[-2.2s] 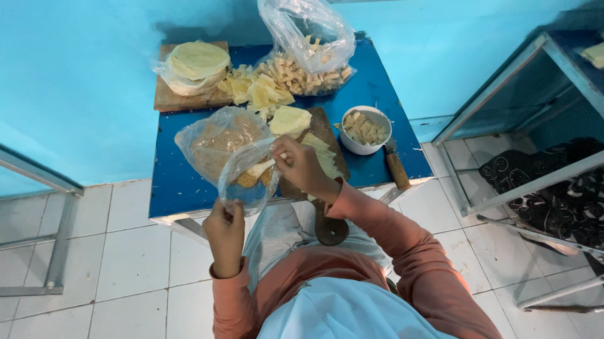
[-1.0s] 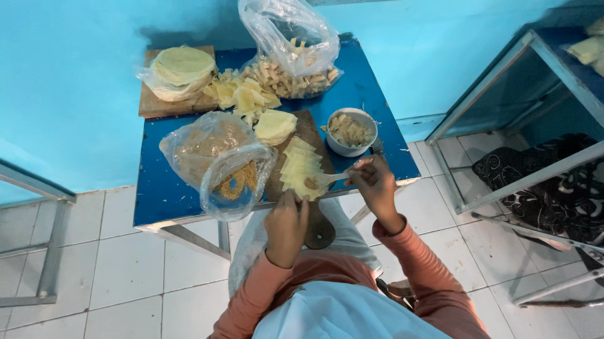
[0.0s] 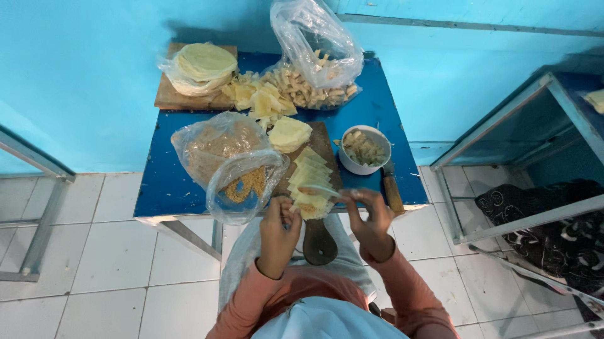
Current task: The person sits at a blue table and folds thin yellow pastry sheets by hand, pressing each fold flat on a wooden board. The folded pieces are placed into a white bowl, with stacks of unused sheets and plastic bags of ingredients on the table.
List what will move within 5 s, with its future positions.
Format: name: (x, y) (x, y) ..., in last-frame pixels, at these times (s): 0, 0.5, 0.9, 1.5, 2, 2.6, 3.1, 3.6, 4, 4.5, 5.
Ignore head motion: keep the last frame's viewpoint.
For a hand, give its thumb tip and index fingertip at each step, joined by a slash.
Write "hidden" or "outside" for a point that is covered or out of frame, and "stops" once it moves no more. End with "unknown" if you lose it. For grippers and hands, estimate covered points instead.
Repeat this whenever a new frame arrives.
white plastic spoon: (321, 190) (260, 178) (255, 188) (325, 183) (326, 205) (256, 185) stops
left hand: (299, 209)/(290, 202) (299, 211)/(292, 208) (299, 211)/(291, 210) (297, 210)/(288, 206) (294, 210)/(285, 207) (298, 212)/(290, 208) (303, 213)/(304, 209) (304, 214)/(306, 207) (304, 216)/(306, 209) (306, 217)/(309, 208) (302, 210)/(303, 204)
right hand: (346, 198)/(354, 192) (274, 174)/(275, 164) (269, 180)/(269, 172) (341, 179)/(347, 170) (354, 214)/(353, 217) (325, 185)/(331, 166) (322, 208)/(331, 200) (314, 213)/(322, 196) (322, 224)/(319, 200) (315, 214)/(321, 197) (314, 209)/(315, 195)

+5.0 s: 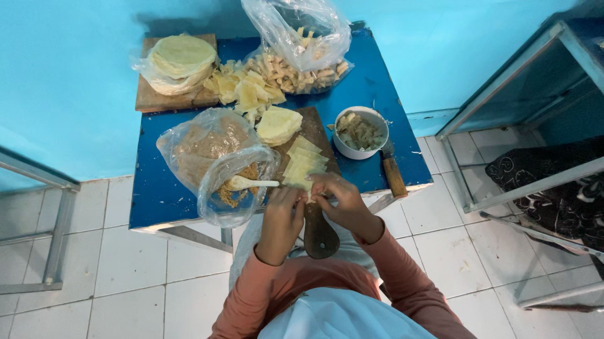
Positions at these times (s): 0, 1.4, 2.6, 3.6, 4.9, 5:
white plastic spoon: (250, 183) (250, 183) (250, 183) (246, 177) (330, 174) (330, 177)
thin yellow pastry sheet: (309, 196) (306, 195) (333, 171) hidden hidden hidden
left hand: (302, 201)/(303, 196) (299, 196)/(295, 189) (289, 188)/(272, 171) (212, 205)/(192, 200) (301, 200)/(292, 192) (300, 195)/(293, 192)
right hand: (314, 199)/(314, 185) (311, 188)/(299, 174) (330, 186)/(319, 151) (264, 179)/(254, 166) (350, 170)/(355, 160) (349, 173)/(355, 164)

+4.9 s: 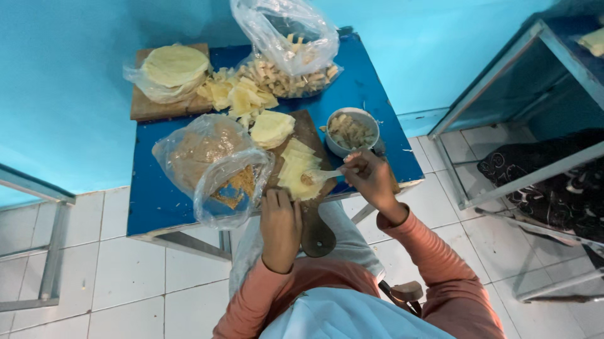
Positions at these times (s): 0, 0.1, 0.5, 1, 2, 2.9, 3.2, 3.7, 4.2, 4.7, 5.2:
white plastic spoon: (325, 175) (325, 178) (324, 181) (323, 183) (258, 177) (235, 190) stops
right hand: (345, 170)/(349, 161) (344, 173)/(349, 165) (343, 178)/(348, 170) (342, 182)/(347, 176) (289, 178)/(281, 167) (311, 195)/(316, 175) (309, 197)/(311, 185) (315, 204)/(305, 183) (309, 208)/(304, 183) (304, 194)/(304, 187) (306, 193)/(294, 170)

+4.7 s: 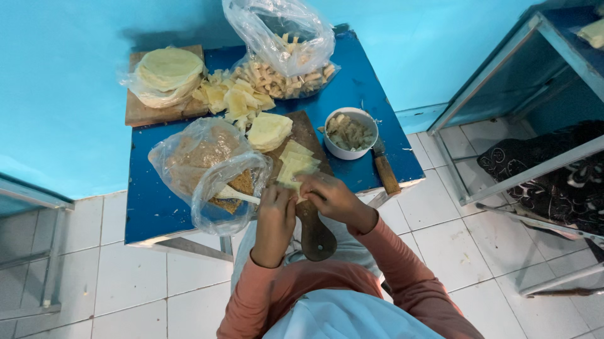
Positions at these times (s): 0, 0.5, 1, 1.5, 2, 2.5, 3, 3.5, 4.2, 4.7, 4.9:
thin yellow pastry sheet: (299, 196) (297, 194) (295, 191) (293, 190) (300, 169) (298, 186) (292, 188) (313, 93) hidden hidden hidden
left hand: (292, 200)/(293, 195) (293, 197)/(295, 193) (288, 193)/(289, 189) (284, 187)/(282, 179) (288, 190)/(275, 167) (291, 189)/(277, 168) (296, 196)/(279, 175) (269, 193)/(249, 175) (208, 213)/(193, 207) (188, 213)/(176, 202) (187, 215)/(185, 200)
right hand: (304, 195)/(303, 189) (305, 195)/(293, 171) (301, 192)/(291, 174) (298, 188)/(288, 171) (307, 171)/(312, 141) (306, 190)/(303, 153) (305, 196)/(299, 160) (327, 100)/(316, 61) (250, 204)/(234, 180) (250, 185)/(242, 176) (254, 185)/(247, 174)

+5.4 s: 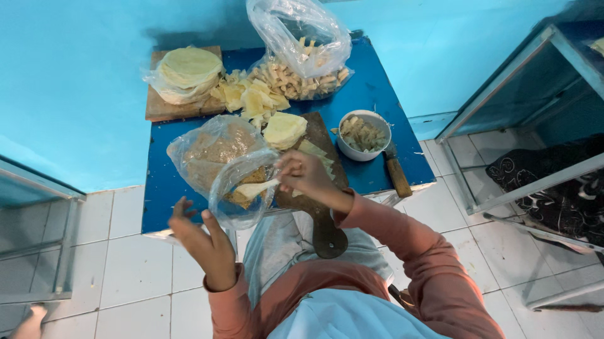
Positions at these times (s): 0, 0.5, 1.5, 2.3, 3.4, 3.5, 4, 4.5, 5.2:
white plastic spoon: (258, 187) (335, 173) (319, 193) (252, 186) stops
thin yellow pastry sheet: (316, 178) (316, 178) (313, 191) (309, 197) (312, 199) (312, 200) (309, 196) (309, 194) (306, 190)
left hand: (205, 209)/(185, 198) (300, 194)/(290, 187) (294, 199)/(288, 187) (297, 210)/(301, 194) (302, 208)/(303, 196) (302, 207)/(305, 196) (302, 202)/(304, 198) (301, 201)/(303, 196) (299, 199)/(300, 193)
right hand: (281, 180)/(279, 167) (357, 175)/(360, 163) (352, 212)/(345, 208) (307, 174)/(304, 158) (312, 208)/(313, 190) (316, 209)/(314, 188) (312, 205)/(311, 186) (311, 200)/(308, 183) (310, 196)/(303, 176)

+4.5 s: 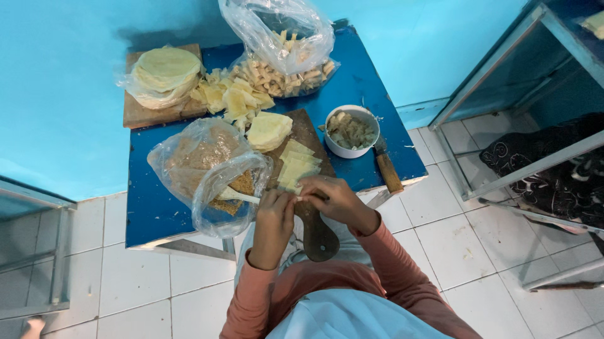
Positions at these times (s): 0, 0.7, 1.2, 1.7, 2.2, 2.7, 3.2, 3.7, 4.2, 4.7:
white plastic spoon: (238, 196) (238, 196) (238, 196) (238, 196) (238, 196) (238, 196) (233, 193) (254, 172) (258, 168) (266, 164)
thin yellow pastry sheet: (298, 196) (296, 192) (296, 189) (293, 186) (294, 182) (295, 38) hidden hidden hidden hidden
left hand: (292, 202)/(294, 197) (290, 199)/(291, 194) (289, 191)/(287, 188) (284, 186)/(284, 180) (296, 184)/(282, 171) (259, 196)/(245, 185) (203, 213)/(186, 209) (219, 204)/(225, 197) (222, 210)/(224, 202) (221, 210)/(215, 217)
right hand: (303, 200)/(299, 182) (302, 196)/(293, 176) (299, 193)/(291, 175) (297, 185)/(290, 168) (303, 182)/(300, 152) (329, 70)/(329, 26) (249, 197)/(238, 178) (268, 163)/(263, 156) (272, 158)/(269, 153) (288, 150)/(287, 144)

